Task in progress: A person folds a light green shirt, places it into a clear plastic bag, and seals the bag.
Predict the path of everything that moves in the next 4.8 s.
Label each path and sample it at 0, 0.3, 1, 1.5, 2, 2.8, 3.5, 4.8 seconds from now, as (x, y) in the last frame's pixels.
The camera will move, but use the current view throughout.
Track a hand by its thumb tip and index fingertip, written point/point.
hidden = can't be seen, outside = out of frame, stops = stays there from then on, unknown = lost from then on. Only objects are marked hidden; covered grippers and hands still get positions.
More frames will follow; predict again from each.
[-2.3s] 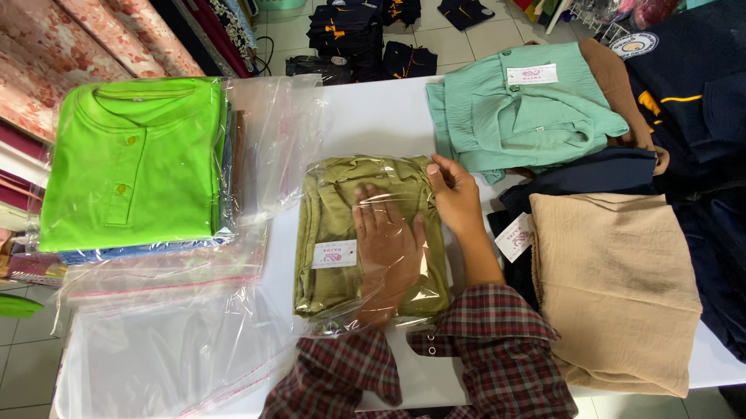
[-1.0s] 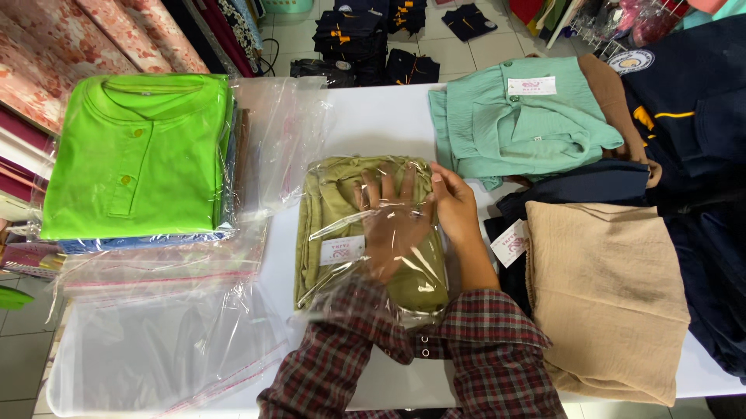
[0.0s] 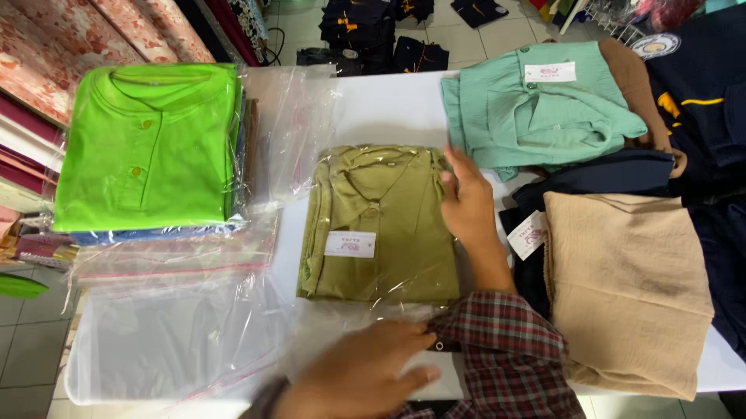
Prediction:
folded olive green shirt: (380, 226) (383, 219) (381, 224) (381, 228) (382, 273) (392, 272) (388, 298) (392, 294)
clear plastic bag: (379, 237) (382, 232) (378, 237) (377, 240) (378, 273) (389, 257) (386, 286) (397, 282)
left hand: (435, 373)/(435, 341) (375, 208)/(355, 171) (286, 266)/(326, 245) (295, 258)/(320, 246) (305, 275)/(309, 252) (320, 201)/(322, 202) (306, 190)/(309, 186) (440, 169)/(437, 170)
right hand: (449, 174)/(447, 147) (400, 210)/(410, 173) (462, 287)/(421, 239) (448, 311)/(419, 268) (501, 275)/(479, 253) (427, 197)/(439, 196) (439, 177)/(441, 174) (445, 177)/(438, 172)

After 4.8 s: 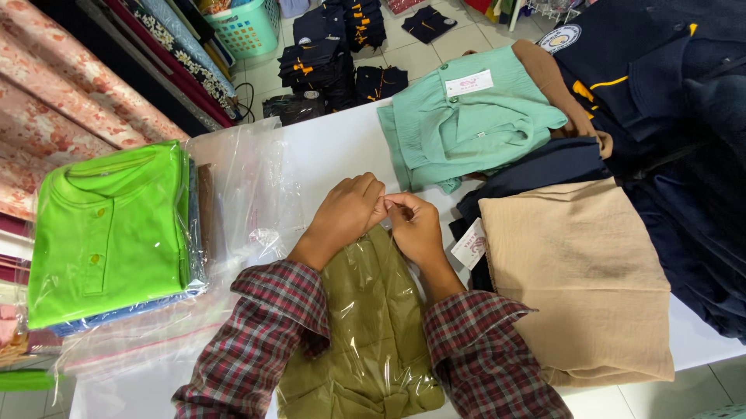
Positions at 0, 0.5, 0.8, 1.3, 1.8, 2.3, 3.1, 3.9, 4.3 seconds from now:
thin adhesive backing strip: hidden hidden hidden hidden (380, 200) (363, 202) (319, 211) (10, 290) hidden
left hand: (378, 197)/(375, 199) (375, 199)/(379, 199) (377, 199)/(377, 203) (377, 197)/(371, 204) (378, 196)/(373, 200) (327, 178)/(329, 174) (282, 199)/(284, 197) outside (130, 412)/(124, 367)
right hand: (387, 203)/(380, 199) (388, 199)/(383, 195) (390, 201)/(384, 196) (388, 202)/(385, 199) (393, 202)/(386, 197) (395, 199)/(391, 195) (398, 195)/(396, 191) stops

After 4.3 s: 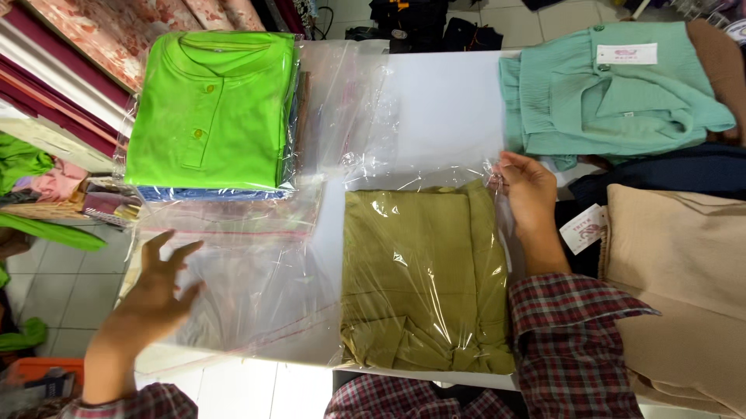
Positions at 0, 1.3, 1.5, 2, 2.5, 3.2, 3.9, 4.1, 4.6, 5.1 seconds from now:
folded olive green shirt: (424, 279) (422, 278) (422, 278) (422, 276) (424, 273) (426, 271) (409, 269) (409, 272) (420, 273) (419, 272)
clear plastic bag: (424, 269) (423, 270) (423, 270) (422, 270) (425, 266) (426, 262) (410, 258) (409, 261) (421, 263) (419, 262)
left hand: (202, 286)/(200, 245) (345, 178)/(343, 185) (331, 163)/(340, 190) (347, 167)/(339, 176) (352, 167)/(353, 166) (371, 162)/(368, 158) (356, 148)/(356, 142) (354, 148)/(353, 141) (357, 152)/(352, 144) (349, 158)/(348, 146)
right hand: (502, 164)/(502, 155) (496, 179)/(492, 182) (539, 149)/(493, 184) (499, 166)/(495, 183) (513, 163)/(508, 181) (516, 165)/(506, 182) (404, 239)/(396, 224) (405, 246)/(399, 242) (477, 152)/(482, 161) (488, 147)/(491, 145)

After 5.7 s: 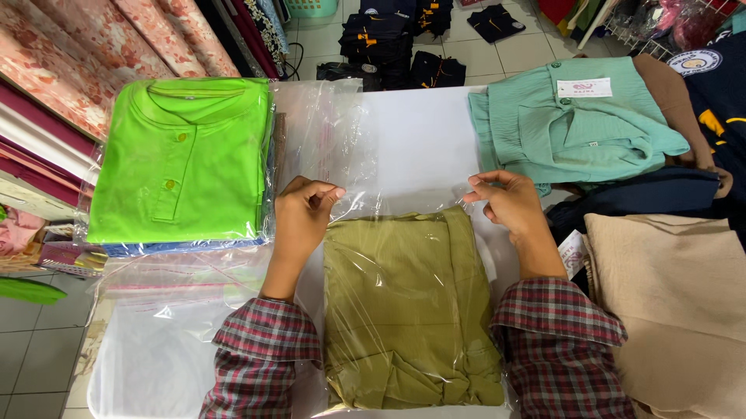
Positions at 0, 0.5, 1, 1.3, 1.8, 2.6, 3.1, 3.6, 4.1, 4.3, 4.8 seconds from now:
folded olive green shirt: (411, 310) (410, 308) (405, 311) (393, 318) (398, 316) (399, 316) (398, 316) (397, 318) stops
clear plastic bag: (411, 300) (411, 299) (405, 301) (393, 307) (398, 306) (399, 309) (398, 312) (397, 318) stops
left hand: (342, 190)/(337, 190) (340, 185)/(335, 186) (336, 185)/(335, 185) (335, 184)/(332, 187) (337, 184)/(333, 185) (333, 189)/(328, 195) (327, 200)/(324, 206) (322, 230)/(316, 234) (325, 257)/(316, 252) (326, 261)/(320, 257) (325, 263)/(324, 258)
right hand: (473, 183)/(473, 180) (471, 183)/(478, 170) (391, 233)/(376, 219) (367, 285)/(358, 257) (445, 182)/(468, 187) (459, 188)/(460, 192) (460, 191)/(459, 199) (466, 215)/(461, 220) (464, 245)/(454, 240) stops

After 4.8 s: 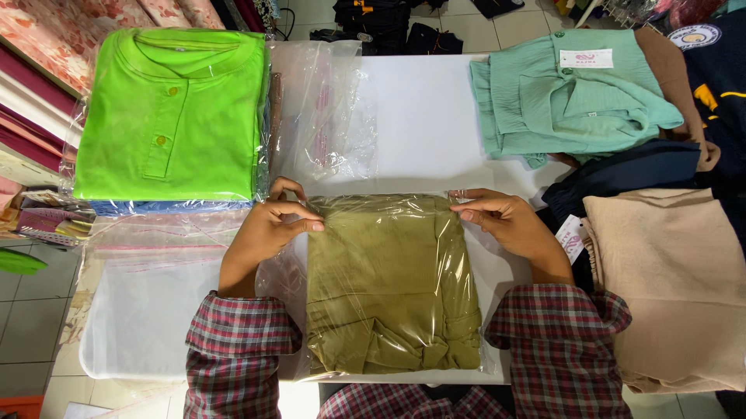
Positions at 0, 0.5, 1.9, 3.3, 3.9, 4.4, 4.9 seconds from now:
folded olive green shirt: (392, 285) (393, 284) (385, 276) (417, 297) stops
clear plastic bag: (392, 286) (393, 286) (385, 277) (417, 297) stops
left hand: (323, 226)/(322, 222) (316, 229)/(317, 227) (400, 334)/(397, 261) (320, 310)/(356, 309) (412, 282)/(391, 227) stops
right hand: (462, 216)/(452, 210) (473, 206)/(476, 227) (411, 319)/(399, 261) (514, 299)/(505, 310) (434, 291)/(437, 241) (430, 291)/(436, 243) (429, 291)/(432, 245)

